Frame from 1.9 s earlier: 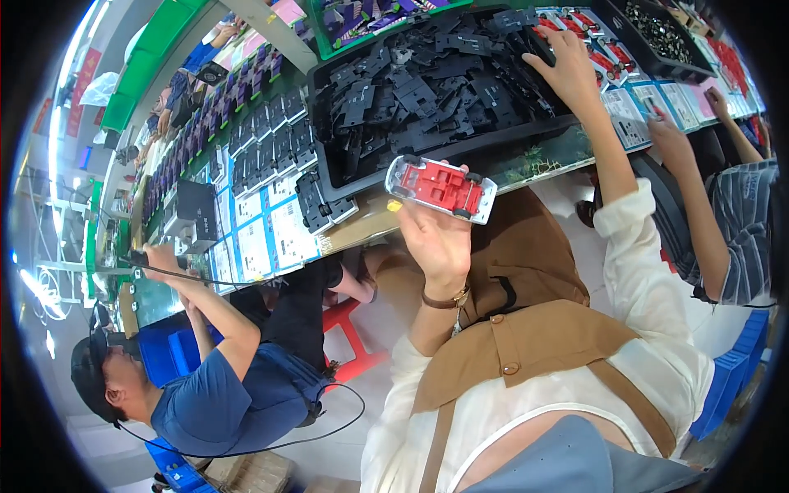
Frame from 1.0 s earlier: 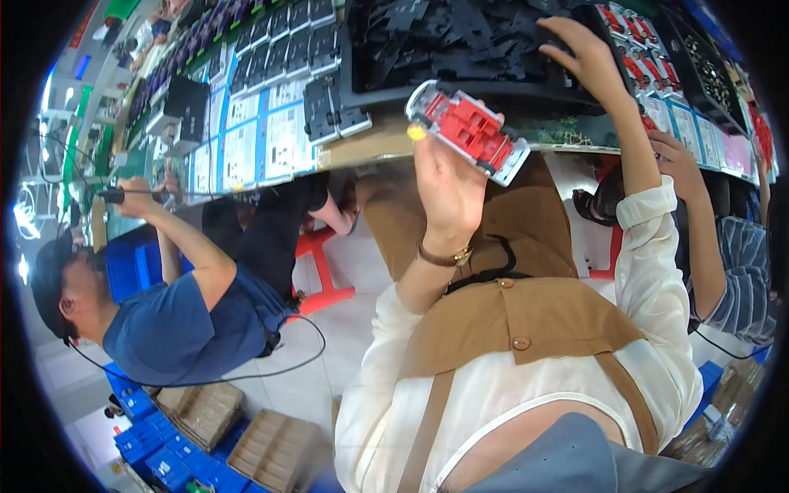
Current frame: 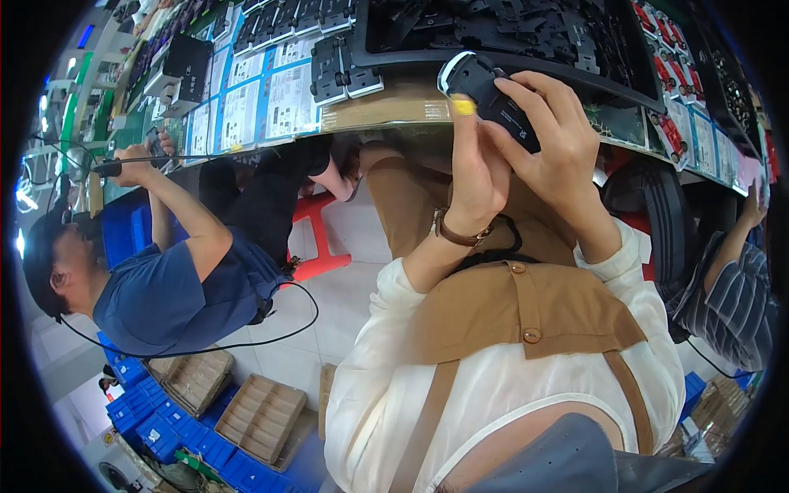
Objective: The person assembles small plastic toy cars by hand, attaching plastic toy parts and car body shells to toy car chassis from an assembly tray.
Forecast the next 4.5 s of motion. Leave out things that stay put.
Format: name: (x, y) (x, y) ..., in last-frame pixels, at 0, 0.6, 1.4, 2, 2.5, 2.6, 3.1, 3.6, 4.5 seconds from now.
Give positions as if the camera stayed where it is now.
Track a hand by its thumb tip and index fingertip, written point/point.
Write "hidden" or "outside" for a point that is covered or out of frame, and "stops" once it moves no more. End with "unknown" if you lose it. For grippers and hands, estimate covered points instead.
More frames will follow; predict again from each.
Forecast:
white toy car body with red interior: (486, 104) (486, 108) (471, 110) (454, 110) (464, 107) (456, 106) (236, 77) (235, 42) hidden
black plastic chassis plate: (493, 102) (488, 108) (473, 109) (454, 109) (465, 106) (456, 105) (236, 76) (237, 41) hidden
white toy car body with red interior: (669, 133) (669, 133) (669, 133) (669, 133) (669, 133) (669, 133) (669, 133) (669, 133) (684, 157)
left hand: (457, 103)/(478, 74) (467, 98)/(466, 70) (478, 101)/(459, 75) (458, 95)/(448, 79) (463, 94)/(455, 74) (451, 103)/(443, 80) (230, 79)/(213, 73) (243, 41)/(246, 39) (453, 71)/(456, 47)
right hand: (502, 124)/(509, 85) (513, 139)/(515, 104) (511, 143)/(505, 106) (512, 138)/(494, 119) (498, 146)/(498, 118) (492, 144)/(490, 117) (544, 146)/(538, 110) (621, 160)/(616, 149) (679, 170)/(703, 165)

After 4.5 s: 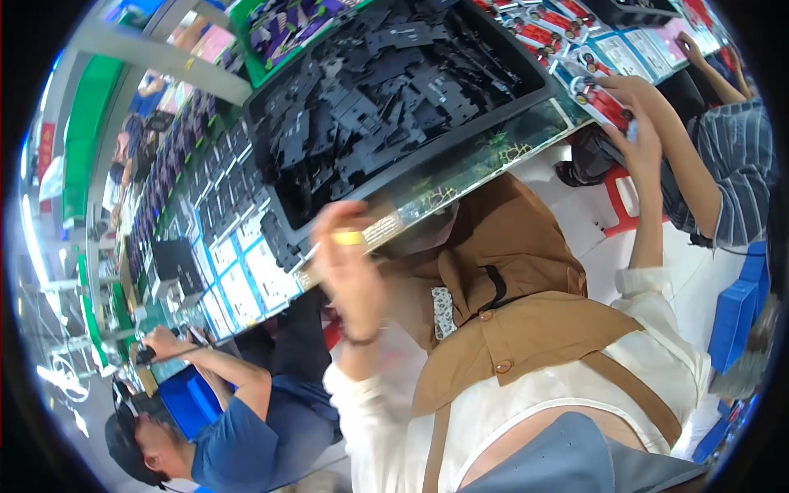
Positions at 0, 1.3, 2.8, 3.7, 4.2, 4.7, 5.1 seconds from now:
white toy car body with red interior: (604, 106) (402, 224) (401, 224) (370, 231) (195, 247) (198, 250) hidden
black plastic chassis plate: hidden (477, 76) (406, 220) (371, 227) (196, 245) (199, 249) hidden
left hand: (347, 230)/(341, 202) (353, 246)/(384, 196) (389, 227)/(379, 200) (364, 241)/(345, 218) (194, 253)/(186, 250) (201, 240)/(203, 237) (188, 236)/(186, 233)
right hand: (607, 123)/(626, 94) (492, 91)/(492, 56) (440, 223)/(428, 188) (440, 232)/(419, 193) (510, 152)/(499, 129) (553, 134)/(549, 122) (597, 107)/(616, 73)

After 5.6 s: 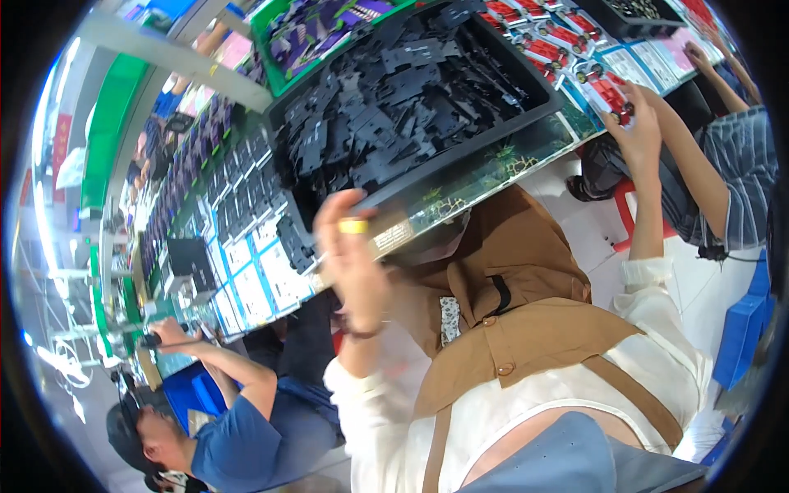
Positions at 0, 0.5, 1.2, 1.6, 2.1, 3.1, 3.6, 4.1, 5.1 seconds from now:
white toy car body with red interior: (607, 95) (417, 208) (410, 231) (391, 236) (391, 242) (388, 237) (392, 227) (249, 261) (212, 250)
black plastic chassis plate: hidden hidden hidden (443, 88) (445, 90) (384, 243) (388, 232) (246, 264) (214, 248)
left hand: (351, 223)/(343, 192) (388, 233)/(404, 191) (368, 256)/(385, 212) (352, 262)/(364, 218) (355, 269)/(369, 222) (374, 245)/(362, 221) (379, 246)/(365, 222) (247, 277)/(231, 271) (210, 238)/(208, 243)
right hand: (606, 113)/(623, 83) (446, 171)/(429, 124) (425, 54)/(426, 52) (432, 102)/(439, 75) (437, 84)/(430, 62) (426, 242)/(396, 210) (426, 247)/(414, 215) (461, 221)/(441, 183) (601, 119)/(617, 96)

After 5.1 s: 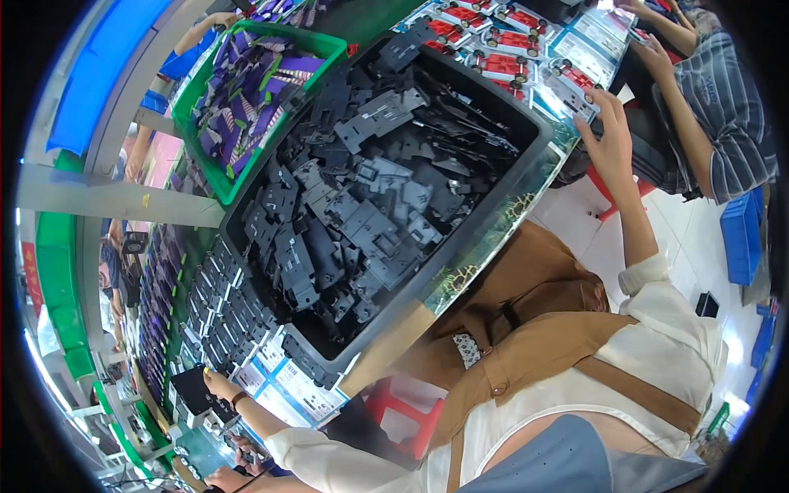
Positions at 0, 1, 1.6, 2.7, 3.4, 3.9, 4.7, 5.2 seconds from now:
white toy car body with red interior: (573, 89) (435, 310) (417, 354) (433, 366) (437, 372) (423, 364) (410, 376) (404, 377)
black plastic chassis plate: hidden hidden (357, 79) (417, 129) (440, 348) (423, 350) (407, 363) (402, 365)
left hand: (205, 361)/(205, 365) (394, 344)/(396, 287) (384, 374)/(379, 328) (394, 384)/(393, 339) (418, 383)/(409, 338) (415, 364)/(384, 346) (410, 377)/(397, 359) (400, 384)/(387, 365)
right hand: (581, 123)/(592, 94) (476, 291)/(448, 237) (366, 113)/(358, 98) (419, 147)/(399, 120) (462, 346)/(443, 325) (469, 331)/(440, 305) (455, 360)/(423, 330) (448, 348)/(419, 327)

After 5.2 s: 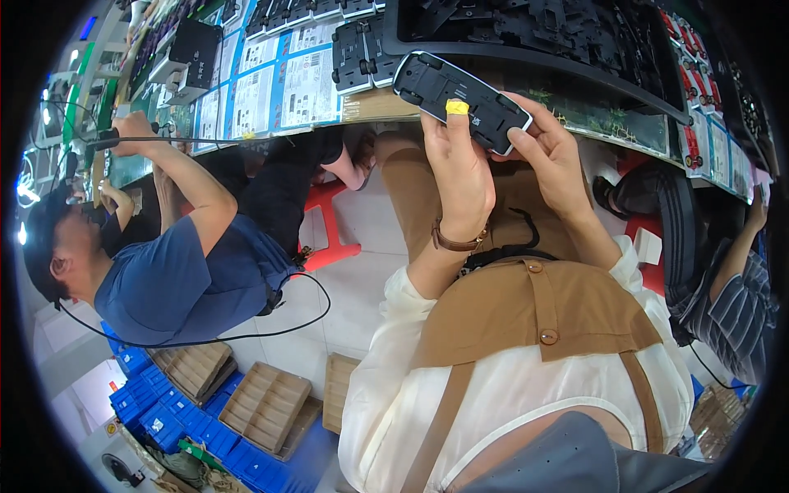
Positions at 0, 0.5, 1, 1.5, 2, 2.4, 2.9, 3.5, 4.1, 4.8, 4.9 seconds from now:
white toy car body with red interior: (462, 102) (381, 78) (227, 53) (217, 59) hidden hidden hidden hidden hidden hidden hidden
black plastic chassis plate: (462, 101) (382, 77) (228, 51) (219, 59) hidden hidden hidden hidden hidden hidden hidden
white toy car body with red interior: (692, 145) (692, 145) (692, 145) (692, 145) (685, 142) (691, 151) (575, 95) (533, 104) stops
black plastic chassis plate: hidden hidden hidden hidden hidden hidden hidden outside (639, 80) (551, 106) (547, 104)
left hand: (451, 105)/(452, 87) (374, 93)/(351, 70) (218, 58)/(215, 56) (218, 48)/(222, 48) (252, 16)/(254, 7) (488, 65)/(502, 49) (545, 84)/(574, 67) (492, 88)/(524, 63) (491, 95)/(523, 61) (506, 101)/(534, 77) (539, 105)/(529, 72)
right hand: (512, 130)/(502, 96) (526, 135)/(516, 93) (609, 142)/(600, 128) (647, 147)/(645, 136) (677, 160)/(708, 155) (683, 165)/(713, 161) (633, 108)/(651, 61) (636, 10)/outside (640, 120)/(662, 74) (558, 139)/(580, 86) (553, 133)/(575, 84)

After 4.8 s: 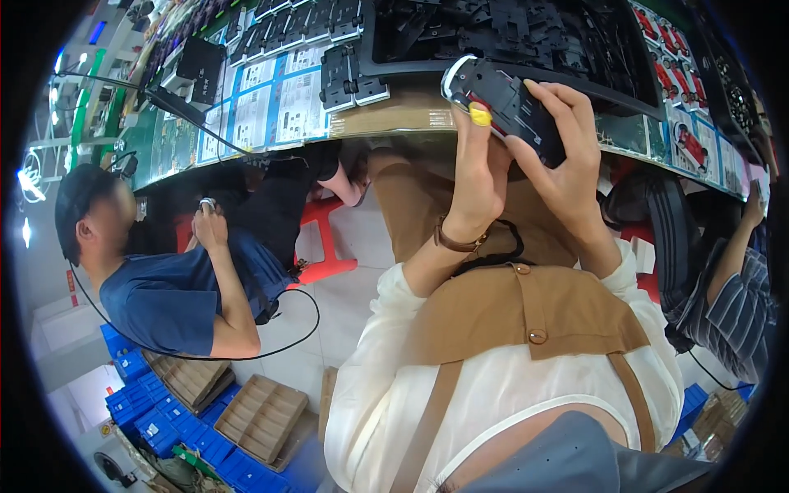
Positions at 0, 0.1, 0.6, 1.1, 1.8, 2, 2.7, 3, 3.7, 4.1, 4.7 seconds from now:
white toy car body with red interior: (498, 111) (497, 108) (492, 120) (491, 122) (507, 134) (487, 124) (478, 123) (481, 128) (493, 136) (477, 131) (484, 130)
black plastic chassis plate: (508, 111) (506, 109) (496, 121) (494, 125) (512, 138) (489, 125) (478, 123) (482, 130) (496, 139) (478, 132) (484, 130)
left hand: (465, 110)/(496, 86) (496, 111)/(490, 82) (490, 119)/(473, 86) (494, 112)/(483, 88) (505, 119)/(497, 95) (474, 105)/(474, 88) (471, 109)/(462, 91) (468, 109)/(461, 95) (487, 119)/(479, 99) (462, 105)/(462, 93) (474, 131)/(472, 112)
right hand: (518, 142)/(533, 89) (515, 137)/(530, 87) (520, 141)/(523, 100) (513, 151)/(515, 119) (521, 108)/(514, 97) (535, 127)/(518, 109) (515, 152)/(499, 135) (512, 163)/(503, 137) (529, 118)/(517, 111) (529, 142)/(510, 125) (511, 162)/(502, 140)

